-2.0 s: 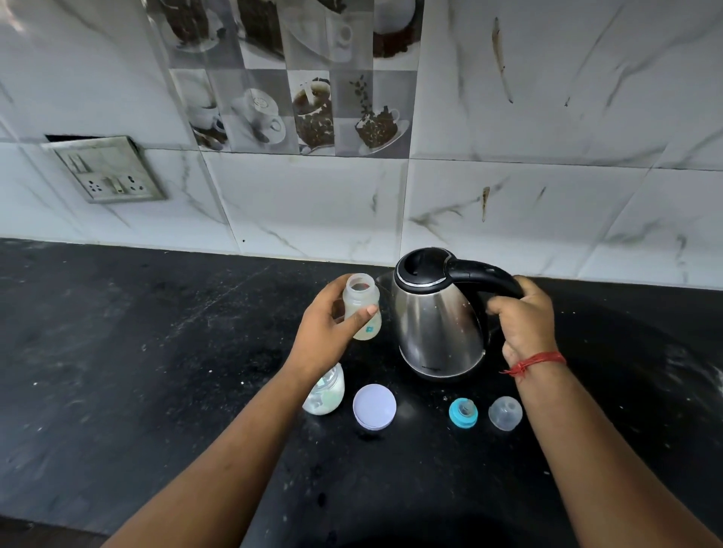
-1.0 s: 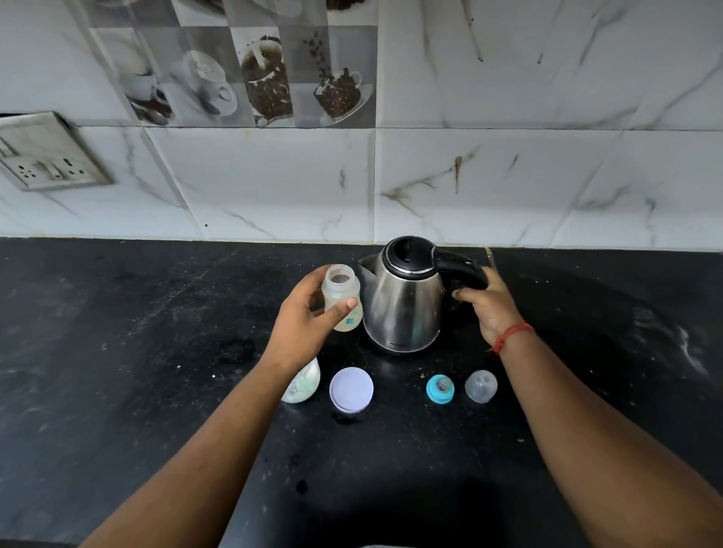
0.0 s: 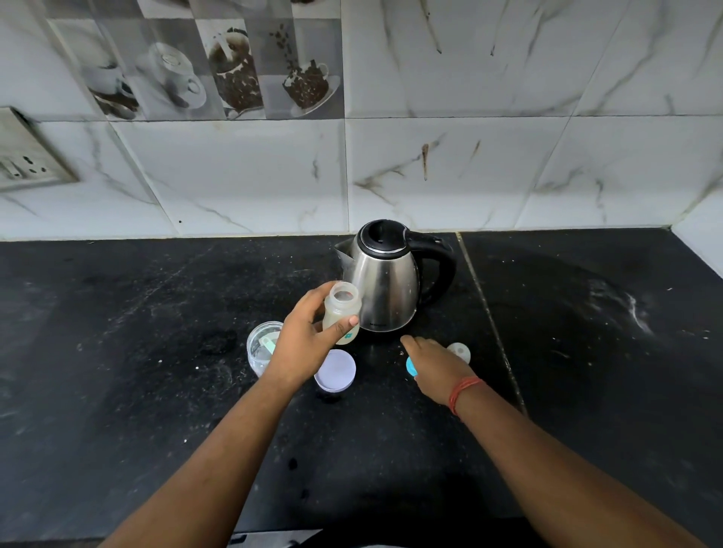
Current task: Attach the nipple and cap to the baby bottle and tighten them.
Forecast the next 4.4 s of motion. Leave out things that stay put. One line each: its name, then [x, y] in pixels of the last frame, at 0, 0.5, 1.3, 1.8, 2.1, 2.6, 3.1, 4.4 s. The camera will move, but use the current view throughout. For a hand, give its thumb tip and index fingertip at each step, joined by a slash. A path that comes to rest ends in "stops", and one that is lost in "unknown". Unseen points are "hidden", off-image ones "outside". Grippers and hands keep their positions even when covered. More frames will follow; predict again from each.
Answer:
clear printed baby bottle: [342, 313] [337, 322] [341, 320] [345, 313] [350, 309] [350, 306] [350, 308] [367, 309]
bottle nipple with blue ring: [411, 366] [393, 324] [354, 296] [355, 284] [358, 281] [359, 275] [357, 276] [377, 263]
left hand: [355, 318]/[346, 285] [353, 328]/[343, 295] [362, 322]/[349, 289] [361, 315]/[351, 280] [363, 311]/[355, 276] [363, 307]/[356, 272] [366, 306]/[356, 273] [373, 291]/[382, 279]
right hand: [421, 373]/[403, 336] [386, 338]/[395, 294] [349, 313]/[349, 243] [347, 306]/[358, 232] [338, 299]/[363, 236] [337, 293]/[365, 235] [336, 292]/[361, 237] [363, 284]/[338, 259]

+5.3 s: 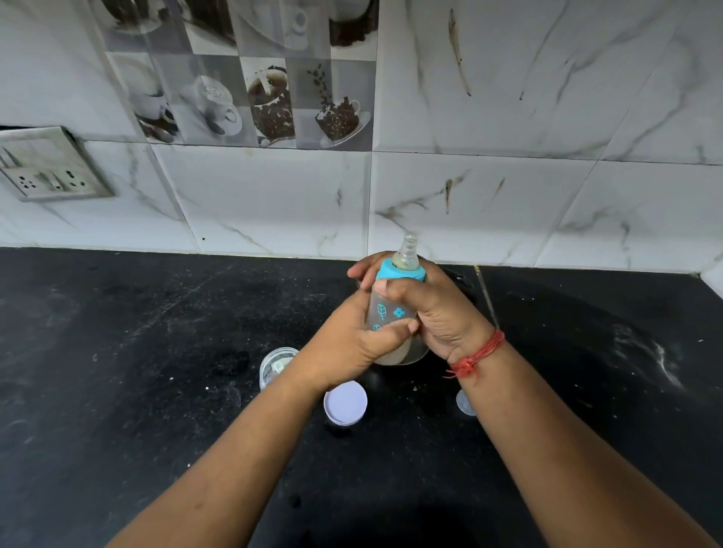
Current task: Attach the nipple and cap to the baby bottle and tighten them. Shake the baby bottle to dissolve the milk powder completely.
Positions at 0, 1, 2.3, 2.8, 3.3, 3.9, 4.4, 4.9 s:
clear printed baby bottle: [392, 322] [385, 320] [374, 379] [361, 365] [362, 359] [376, 348] [392, 334] [423, 298]
bottle nipple with blue ring: [402, 267] [397, 282] [381, 355] [368, 346] [366, 340] [382, 311] [397, 299] [440, 261]
clear plastic bottle cap: [465, 402] hidden [439, 350] [377, 332] [376, 327] [385, 292] [400, 280] [445, 245]
left hand: [413, 322]/[415, 294] [408, 322]/[394, 283] [399, 385]/[381, 355] [385, 370]/[370, 346] [378, 366]/[365, 346] [385, 367]/[376, 327] [392, 353]/[389, 298] [387, 292]/[364, 232]
right hand: [376, 290]/[369, 288] [367, 293]/[369, 285] [433, 352]/[441, 333] [370, 345]/[366, 307] [368, 337]/[374, 297] [365, 344]/[387, 269] [377, 329]/[401, 255] [414, 281]/[451, 222]

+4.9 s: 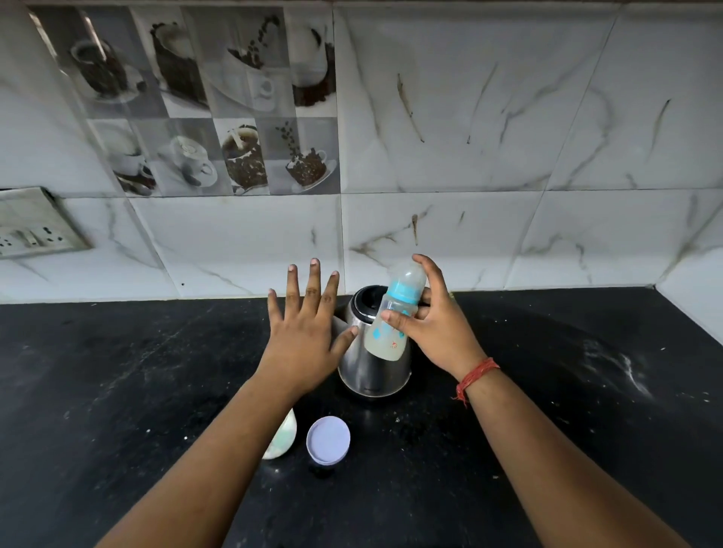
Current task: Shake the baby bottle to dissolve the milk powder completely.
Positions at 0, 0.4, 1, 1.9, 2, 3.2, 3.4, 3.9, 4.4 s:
clear printed baby bottle: [391, 329] [396, 319] [415, 299] [407, 309] [431, 275] [415, 288] [450, 259] [432, 264] [402, 303]
bottle nipple with blue ring: [403, 293] [408, 280] [449, 276] [426, 269] [468, 253] [447, 259] [495, 248] [474, 244] [424, 267]
clear plastic bottle cap: [409, 277] [413, 262] [467, 267] [434, 253] [487, 243] [463, 250] [517, 243] [495, 236] [432, 251]
left hand: [357, 325]/[332, 270] [347, 313]/[321, 263] [348, 306]/[323, 257] [352, 297]/[328, 248] [351, 294]/[327, 245] [353, 291]/[327, 241] [351, 288]/[325, 238] stops
right hand: [381, 313]/[410, 256] [388, 298]/[418, 239] [421, 284]/[461, 254] [408, 277]/[447, 232] [437, 256]/[483, 233] [425, 265]/[467, 234] [459, 251]/[509, 234] [447, 248]/[499, 223] [404, 277]/[445, 234]

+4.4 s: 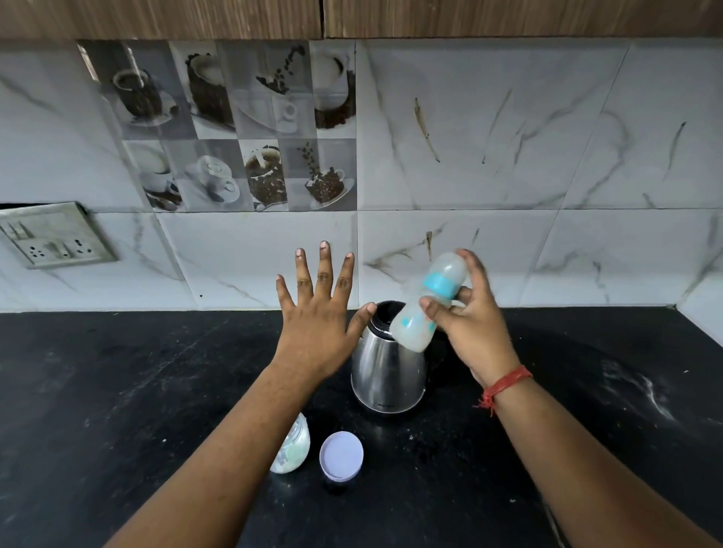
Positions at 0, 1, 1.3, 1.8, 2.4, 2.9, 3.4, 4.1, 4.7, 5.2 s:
clear printed baby bottle: [419, 320] [480, 263] [479, 263] [453, 280] [472, 263] [435, 294] [425, 294] [439, 270] [445, 271] [420, 313]
bottle nipple with blue ring: [441, 285] [529, 258] [528, 258] [491, 260] [519, 252] [465, 266] [458, 265] [477, 247] [483, 249] [436, 277]
clear plastic bottle cap: [450, 269] [554, 255] [553, 256] [511, 250] [543, 251] [481, 253] [475, 252] [496, 236] [502, 238] [444, 260]
right hand: [422, 295]/[462, 253] [491, 257]/[549, 245] [488, 256]/[544, 242] [468, 266]/[513, 239] [487, 256]/[542, 240] [442, 273]/[484, 239] [432, 272]/[479, 239] [456, 253]/[503, 220] [460, 254]/[509, 221] [420, 285]/[455, 237]

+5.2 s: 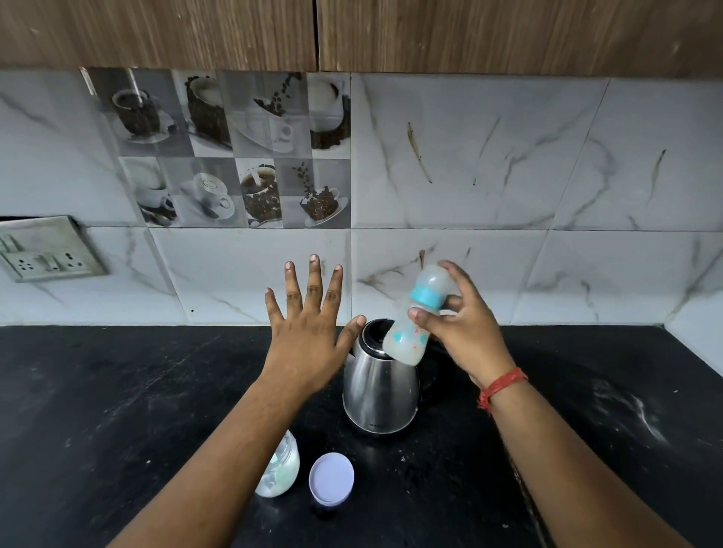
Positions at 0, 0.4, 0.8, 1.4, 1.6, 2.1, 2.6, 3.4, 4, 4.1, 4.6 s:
clear printed baby bottle: [411, 333] [445, 287] [462, 273] [449, 285] [443, 288] [413, 333] [445, 292] [440, 303] [455, 289] [459, 282] [463, 299]
bottle nipple with blue ring: [427, 297] [488, 271] [511, 264] [496, 275] [489, 267] [432, 298] [492, 283] [480, 275] [500, 273] [507, 276] [505, 290]
clear plastic bottle cap: [435, 280] [510, 264] [538, 260] [521, 270] [512, 259] [443, 282] [516, 279] [499, 262] [522, 268] [532, 274] [525, 288]
right hand: [412, 305]/[446, 259] [466, 274]/[517, 251] [474, 270]/[534, 243] [462, 279]/[517, 249] [468, 273]/[521, 244] [419, 309]/[454, 263] [459, 285]/[511, 261] [458, 279]/[505, 250] [479, 267]/[527, 250] [474, 266]/[529, 253] [486, 281]/[529, 270]

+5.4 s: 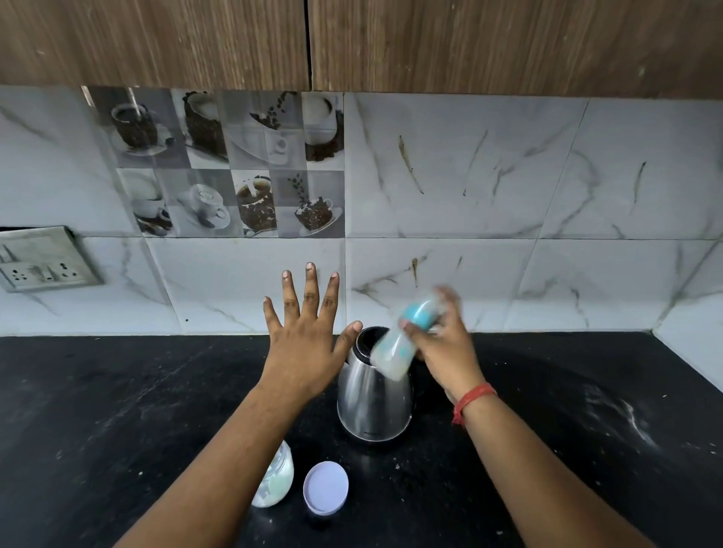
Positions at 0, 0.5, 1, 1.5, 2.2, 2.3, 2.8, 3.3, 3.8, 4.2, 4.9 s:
clear printed baby bottle: [399, 349] [461, 296] [407, 330] [394, 322] [411, 340] [453, 293] [409, 332] [415, 312] [439, 301] [388, 366] [401, 438]
bottle nipple with blue ring: [419, 318] [505, 295] [433, 304] [425, 300] [429, 306] [496, 286] [431, 301] [448, 288] [480, 288] [403, 332] [406, 408]
clear plastic bottle cap: [430, 305] [526, 296] [447, 292] [442, 288] [437, 290] [517, 283] [442, 286] [465, 278] [500, 282] [411, 315] [409, 392]
left hand: [355, 321]/[332, 271] [358, 322]/[334, 273] [354, 319]/[331, 270] [353, 319]/[331, 270] [352, 317]/[328, 269] [352, 316]/[328, 268] [355, 314]/[332, 265] [352, 315]/[328, 266] [350, 317]/[327, 269] [359, 332]/[336, 284] [361, 414]/[341, 370]
right hand: [404, 315]/[442, 282] [483, 287]/[523, 284] [417, 307]/[451, 277] [408, 301]/[448, 268] [417, 308]/[446, 274] [472, 282]/[514, 269] [417, 305]/[448, 270] [429, 293]/[464, 262] [457, 289]/[500, 269] [387, 344]/[409, 298] [390, 424]/[414, 368]

